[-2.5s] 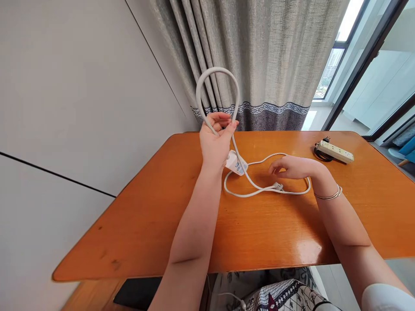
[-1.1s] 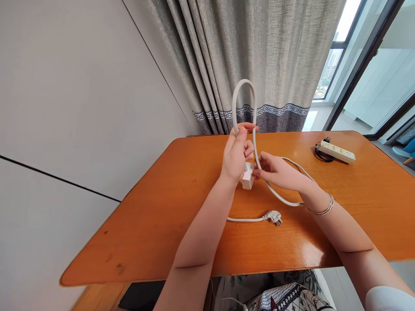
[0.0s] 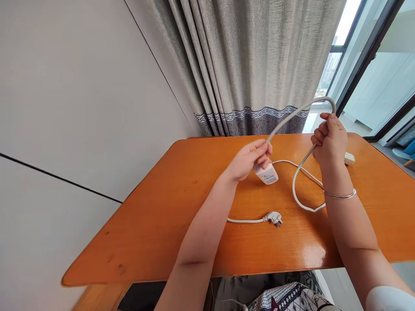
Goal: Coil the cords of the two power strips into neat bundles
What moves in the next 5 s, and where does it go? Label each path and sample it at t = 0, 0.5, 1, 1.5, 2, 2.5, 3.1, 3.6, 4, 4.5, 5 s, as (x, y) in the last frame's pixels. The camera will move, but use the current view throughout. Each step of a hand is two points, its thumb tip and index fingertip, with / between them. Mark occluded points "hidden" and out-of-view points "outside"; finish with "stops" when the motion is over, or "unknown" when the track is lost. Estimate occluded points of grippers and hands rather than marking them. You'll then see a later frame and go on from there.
white power strip with blue sockets and white cord: (267, 173) (249, 156) (243, 155) (256, 180) (251, 192) (270, 197) (265, 173) (251, 153) (254, 166) (262, 178) (267, 197)
left hand: (271, 142)/(268, 154) (210, 116)/(220, 125) (241, 125)/(246, 132) (271, 148)/(268, 163) (276, 155)/(267, 166) (244, 121)/(248, 145) (216, 114)/(235, 132) (196, 116)/(226, 124) (227, 123)/(242, 131) (260, 141)/(264, 151) (276, 147)/(274, 166)
right hand: (329, 110)/(319, 118) (274, 166)/(269, 157) (264, 161)/(257, 157) (272, 154)/(274, 142) (270, 162)/(283, 170) (283, 144)/(273, 140) (272, 170)/(262, 158) (279, 149)/(271, 134) (274, 161)/(268, 161) (262, 170)/(255, 169) (273, 153)/(277, 149)

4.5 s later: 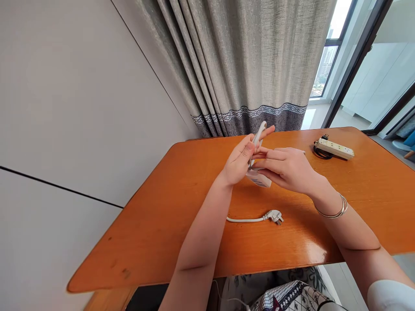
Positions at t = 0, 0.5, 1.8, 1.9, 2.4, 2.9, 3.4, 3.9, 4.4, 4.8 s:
white power strip with blue sockets and white cord: (259, 177) (264, 196) (272, 199) (274, 198) (260, 173) (249, 160) (244, 164) (259, 179) (258, 185) (259, 191)
left hand: (254, 140)/(260, 150) (271, 145)/(271, 165) (255, 130)/(260, 155) (250, 129)/(256, 153) (203, 114)/(229, 136) (198, 119)/(226, 120) (217, 119)/(233, 121) (263, 139)/(265, 151) (269, 146)/(268, 167) (264, 147)/(265, 168)
right hand: (258, 170)/(252, 169) (268, 152)/(273, 148) (284, 130)/(278, 147) (282, 130)/(276, 144) (262, 158)/(259, 147) (273, 161)/(265, 149) (263, 162)/(258, 162) (266, 170)/(260, 166) (280, 160)/(270, 148) (278, 157)/(273, 155)

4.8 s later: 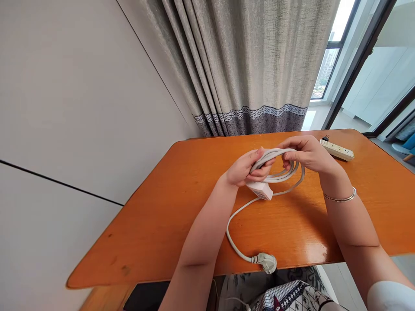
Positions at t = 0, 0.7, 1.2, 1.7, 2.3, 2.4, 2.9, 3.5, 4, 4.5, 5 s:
white power strip with blue sockets and white cord: (261, 189) (257, 189) (256, 192) (272, 194) (270, 188) (274, 184) (246, 159) (232, 157) (251, 167) (256, 195) (257, 199)
left hand: (267, 147)/(267, 167) (259, 126)/(263, 160) (265, 132)/(267, 160) (249, 127)/(253, 150) (244, 122)/(254, 154) (234, 120)/(247, 151) (151, 122)/(184, 141) (160, 115)/(202, 139) (247, 128)/(250, 155) (275, 150)/(265, 175) (275, 155)/(274, 172)
right hand: (280, 157)/(274, 155) (290, 132)/(278, 154) (283, 133)/(279, 155) (292, 127)/(274, 149) (289, 130)/(273, 146) (281, 136)/(266, 147) (264, 147)/(265, 150) (263, 162)/(260, 163) (261, 171)/(256, 163) (264, 167)/(272, 158) (269, 158)/(275, 162)

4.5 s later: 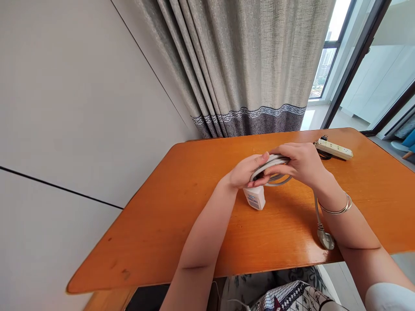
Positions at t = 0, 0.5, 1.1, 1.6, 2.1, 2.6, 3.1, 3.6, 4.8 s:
white power strip with blue sockets and white cord: (255, 196) (256, 200) (268, 193) (272, 186) (253, 167) (245, 166) (258, 185) (268, 189) (250, 168)
left hand: (273, 151)/(264, 175) (273, 156)/(272, 172) (249, 129)/(254, 156) (229, 122)/(244, 149) (180, 119)/(212, 140) (222, 118)/(235, 141) (275, 153)/(275, 172) (255, 136)/(258, 158) (188, 119)/(211, 125)
right hand: (263, 168)/(270, 158) (267, 158)/(274, 162) (287, 128)/(270, 147) (278, 134)/(264, 142) (265, 158)/(261, 150) (264, 154)/(252, 161) (263, 163)/(258, 144) (277, 160)/(276, 114) (254, 187)/(254, 172)

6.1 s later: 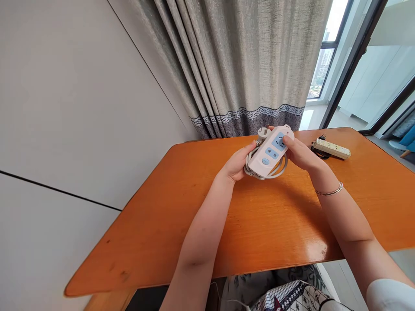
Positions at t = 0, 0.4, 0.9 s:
white power strip with blue sockets and white cord: (271, 152) (267, 146) (277, 139)
left hand: (258, 141)/(267, 143) (254, 134)/(264, 137) (271, 155)/(262, 137)
right hand: (282, 135)/(266, 133) (275, 133)/(271, 136) (287, 130)/(283, 134)

